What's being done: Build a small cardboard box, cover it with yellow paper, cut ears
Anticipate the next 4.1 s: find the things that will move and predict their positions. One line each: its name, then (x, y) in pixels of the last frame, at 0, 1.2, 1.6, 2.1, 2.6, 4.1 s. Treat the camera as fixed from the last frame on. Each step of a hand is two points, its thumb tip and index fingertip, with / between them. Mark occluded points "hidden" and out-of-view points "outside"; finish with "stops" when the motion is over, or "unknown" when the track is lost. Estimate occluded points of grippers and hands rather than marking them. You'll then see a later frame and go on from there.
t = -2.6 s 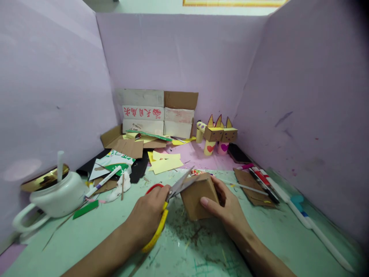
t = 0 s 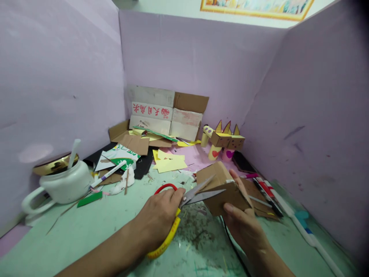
small brown cardboard box: (221, 189) (219, 190) (219, 190) (213, 191) (212, 193) (210, 194)
scissors with red and yellow handles: (180, 205) (175, 208) (175, 207) (180, 201) (180, 203) (155, 186)
left hand: (173, 209)/(185, 194) (166, 210)/(176, 205) (163, 210)/(171, 211) (170, 198)/(178, 195) (169, 202)/(179, 201) (161, 180)/(158, 168)
right hand: (226, 201)/(233, 171) (223, 201)/(231, 172) (221, 199)/(230, 173) (213, 205)/(223, 177) (212, 206)/(221, 178) (222, 186)/(202, 187)

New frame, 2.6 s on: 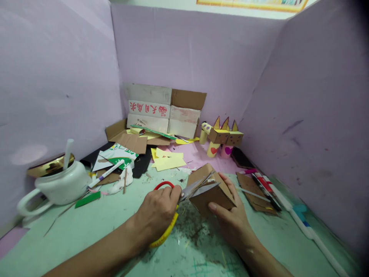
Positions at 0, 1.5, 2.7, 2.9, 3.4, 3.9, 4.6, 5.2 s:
small brown cardboard box: (210, 190) (208, 191) (189, 194) (189, 196) (188, 187) (200, 204) (195, 199) (195, 210)
scissors with red and yellow handles: (178, 201) (153, 184) (148, 187) stops
left hand: (167, 200)/(177, 199) (159, 179)/(156, 166) (193, 209)/(177, 176) (192, 209)/(177, 179) (191, 203)/(175, 171) (188, 212)/(185, 175) (186, 198)/(186, 173) (175, 201)/(193, 187)
right hand: (210, 202)/(219, 174) (220, 182)/(200, 184) (207, 197)/(203, 195) (209, 194)/(206, 197) (227, 194)/(228, 214) (215, 207)/(201, 174) (209, 206)/(205, 175) (214, 239)/(202, 174)

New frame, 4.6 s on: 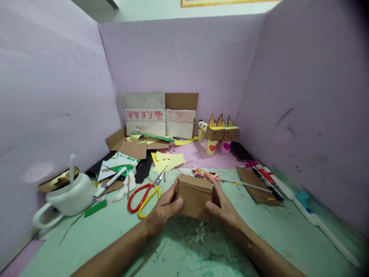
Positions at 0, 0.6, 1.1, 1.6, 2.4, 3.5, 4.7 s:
small brown cardboard box: (194, 198) (193, 208) (202, 196) (204, 191) (199, 196) (191, 195) (221, 183)
scissors with red and yellow handles: (149, 192) (149, 192) (152, 190) (151, 186) (157, 187) (167, 197) (172, 200)
left hand: (183, 197)/(184, 173) (173, 202)/(191, 187) (149, 189)/(153, 182) (144, 197)/(148, 187) (160, 188)/(165, 183) (191, 218)/(176, 189) (168, 207)/(180, 186)
right hand: (206, 202)/(203, 173) (211, 233)/(199, 173) (220, 210)/(207, 174) (217, 208)/(206, 173) (213, 221)/(203, 177) (191, 230)/(207, 190) (224, 194)/(223, 166)

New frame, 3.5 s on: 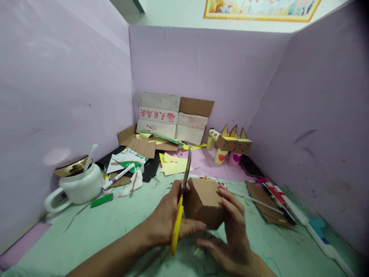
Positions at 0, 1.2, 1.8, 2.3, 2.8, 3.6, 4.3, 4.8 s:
small brown cardboard box: (205, 202) (234, 195) (231, 195) (230, 196) (231, 196) (225, 196) stops
scissors with red and yellow handles: (182, 200) (184, 204) (189, 209) (188, 212) (188, 211) (187, 210) (189, 210) (189, 212)
left hand: (204, 227)/(189, 193) (178, 211)/(191, 191) (181, 222)/(193, 194) (179, 217)/(192, 204) unknown
right hand: (203, 239)/(224, 200) (238, 207)/(237, 178) (236, 208)/(232, 178) (235, 209)/(234, 177) (234, 209)/(234, 179) (228, 212)/(236, 179) stops

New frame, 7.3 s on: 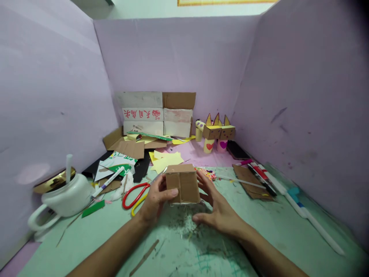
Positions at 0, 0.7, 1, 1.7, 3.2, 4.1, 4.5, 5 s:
small brown cardboard box: (182, 185) (183, 183) (190, 187) (197, 188) (208, 191) (205, 201) stops
scissors with red and yellow handles: (144, 192) (144, 192) (144, 192) (144, 192) (163, 196) (168, 203) stops
left hand: (179, 191)/(177, 174) (177, 184)/(176, 172) (186, 193)/(186, 180) (187, 194)/(197, 209) (167, 199)/(173, 180) (162, 214)/(175, 188) (160, 208)/(173, 190) (161, 212)/(171, 199)
right hand: (194, 218)/(197, 170) (207, 210)/(201, 169) (197, 207)/(199, 172) (193, 205)/(210, 166) (227, 208)/(212, 168) (221, 226)/(208, 176) (221, 225)/(209, 176) (220, 222)/(209, 176)

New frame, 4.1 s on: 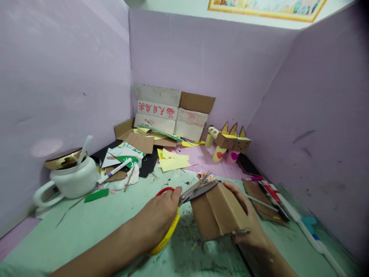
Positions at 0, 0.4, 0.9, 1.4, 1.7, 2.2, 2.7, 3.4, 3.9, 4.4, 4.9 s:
small brown cardboard box: (219, 212) (220, 211) (219, 210) (217, 205) (212, 210) (212, 209) (208, 214) (208, 209) (210, 204) (199, 202) (191, 190)
scissors with red and yellow handles: (178, 205) (179, 206) (177, 208) (177, 205) (170, 192) (176, 198) (177, 204) (173, 196) (147, 188) stops
left hand: (167, 215)/(183, 191) (166, 209)/(180, 192) (165, 213)/(177, 202) (168, 213)/(176, 209) (171, 195)/(174, 190) (172, 203)/(182, 187) (166, 212)/(183, 195) (167, 199)/(174, 193) (146, 188)/(148, 178) (199, 213)/(186, 176) (187, 188)/(187, 178)
right hand: (239, 244)/(224, 185) (238, 243)/(225, 185) (237, 239)/(224, 185) (237, 228)/(220, 181) (233, 239)/(218, 185) (228, 239)/(217, 185) (218, 243)/(213, 189) (224, 237)/(212, 185) (219, 231)/(217, 181) (203, 231)/(216, 183) (215, 221)/(211, 181)

